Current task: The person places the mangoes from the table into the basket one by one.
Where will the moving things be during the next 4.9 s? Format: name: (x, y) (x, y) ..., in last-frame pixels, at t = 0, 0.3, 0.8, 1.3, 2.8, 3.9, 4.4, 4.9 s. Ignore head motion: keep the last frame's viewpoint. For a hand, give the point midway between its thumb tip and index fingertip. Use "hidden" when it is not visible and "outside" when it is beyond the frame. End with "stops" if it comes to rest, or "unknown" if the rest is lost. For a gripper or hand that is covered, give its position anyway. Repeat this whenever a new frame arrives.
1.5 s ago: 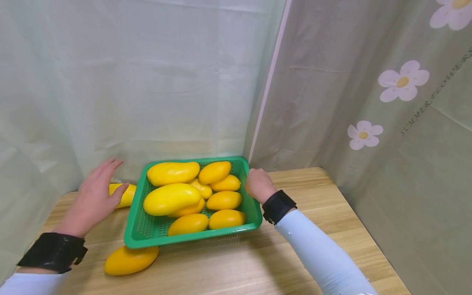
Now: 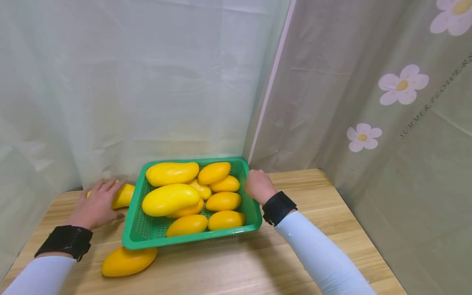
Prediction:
large curved yellow mango: (117, 196) (117, 196) (116, 199) (109, 206) (163, 183) (201, 208) (209, 209) (225, 187)
left hand: (117, 199) (114, 200) (107, 203) (98, 211) (147, 186) (190, 210) (199, 210) (213, 188)

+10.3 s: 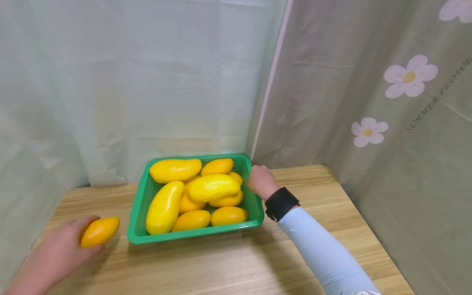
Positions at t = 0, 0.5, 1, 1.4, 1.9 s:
small orange-yellow mango: (98, 233) (115, 206) (168, 198) (196, 202) (215, 205)
left hand: (93, 233) (113, 206) (162, 198) (190, 202) (207, 207)

